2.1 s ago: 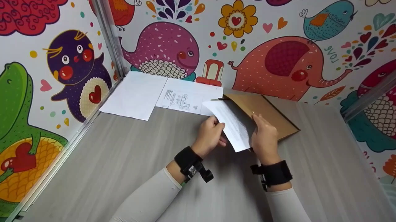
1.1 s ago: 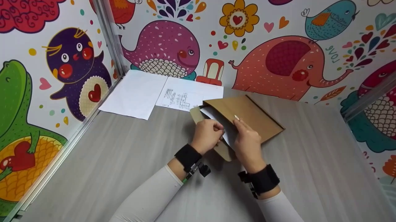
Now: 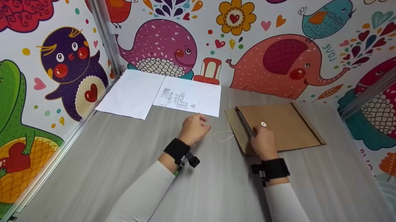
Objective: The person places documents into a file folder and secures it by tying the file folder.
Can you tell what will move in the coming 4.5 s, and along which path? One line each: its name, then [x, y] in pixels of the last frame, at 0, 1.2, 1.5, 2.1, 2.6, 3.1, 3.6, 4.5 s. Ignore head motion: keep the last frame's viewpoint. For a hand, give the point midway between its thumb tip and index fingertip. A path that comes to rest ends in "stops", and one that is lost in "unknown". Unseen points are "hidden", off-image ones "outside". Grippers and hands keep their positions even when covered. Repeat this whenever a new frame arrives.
white sheet with technical drawing: [188, 96] [188, 96] [188, 96] [196, 95] [194, 94] [199, 100] [199, 104] [227, 139]
left hand: [208, 127] [185, 108] [177, 103] [178, 109] [177, 109] [194, 113] [208, 124] [200, 101]
right hand: [254, 135] [216, 123] [215, 114] [214, 114] [217, 112] [229, 109] [215, 117] [234, 123]

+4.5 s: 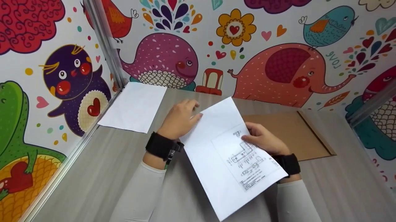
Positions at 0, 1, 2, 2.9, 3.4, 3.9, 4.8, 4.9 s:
white sheet with technical drawing: [230, 155] [212, 140] [211, 125] [222, 133] [226, 136] [226, 130] [224, 126] [225, 127]
left hand: [202, 114] [183, 124] [183, 121] [192, 127] [199, 133] [199, 129] [197, 126] [196, 125]
right hand: [238, 135] [265, 135] [260, 144] [267, 138] [270, 141] [266, 139] stops

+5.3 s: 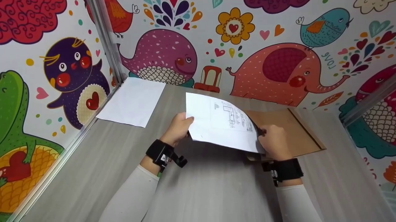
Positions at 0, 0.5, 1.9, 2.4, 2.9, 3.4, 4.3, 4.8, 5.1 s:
brown string-tie file folder: [279, 131] [269, 134] [257, 133] [259, 131] [252, 133] [253, 133] [262, 132] stops
white sheet with technical drawing: [223, 122] [226, 134] [225, 137] [228, 138] [222, 130] [225, 134] hidden hidden hidden
left hand: [195, 121] [210, 134] [226, 141] [223, 147] [225, 145] [224, 147] [219, 142] [218, 144] [207, 136]
right hand: [261, 136] [249, 137] [240, 140] [244, 139] [237, 140] [236, 140] [241, 145] [235, 144] [225, 139]

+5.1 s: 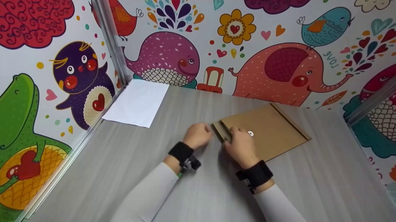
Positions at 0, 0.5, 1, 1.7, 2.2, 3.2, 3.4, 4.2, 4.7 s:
white sheet with printed text: [137, 103] [137, 103] [145, 107] [191, 101] [216, 118] [235, 94] [240, 92] [226, 102] [218, 99]
left hand: [210, 136] [155, 115] [148, 125] [177, 112] [186, 105] [207, 119] [215, 125] [205, 119] [198, 110]
right hand: [227, 139] [179, 132] [172, 138] [214, 119] [255, 115] [258, 115] [251, 121] [222, 133] [256, 120]

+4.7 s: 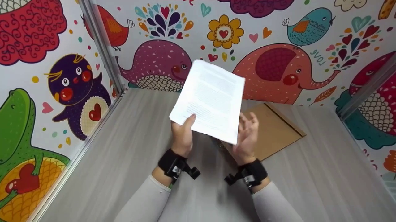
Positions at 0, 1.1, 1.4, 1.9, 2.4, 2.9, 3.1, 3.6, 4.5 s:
white sheet with printed text: [210, 101] [220, 120] [217, 124] [198, 119] [190, 116] [195, 116] [198, 119] [197, 121] [196, 131]
left hand: [192, 113] [187, 118] [186, 121] [174, 116] [166, 112] [169, 113] [171, 116] [172, 119] [167, 124]
right hand: [250, 120] [257, 120] [250, 124] [240, 138] [240, 141] [242, 139] [244, 136] [246, 130] [248, 128]

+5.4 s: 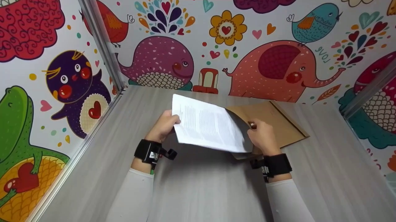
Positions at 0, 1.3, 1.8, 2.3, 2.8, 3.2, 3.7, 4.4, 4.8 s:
brown string-tie file folder: [264, 126] [250, 128] [245, 129] [242, 130] [241, 130] [236, 132] [245, 130] stops
white sheet with printed text: [209, 126] [217, 140] [214, 140] [213, 138] [212, 137] [212, 142] hidden hidden hidden
left hand: [181, 120] [211, 137] [210, 139] [209, 142] [211, 141] [209, 141] [195, 129] [195, 133] [194, 132]
right hand: [250, 128] [232, 133] [227, 135] [224, 137] [224, 137] [219, 139] [225, 142] [212, 150] [211, 156]

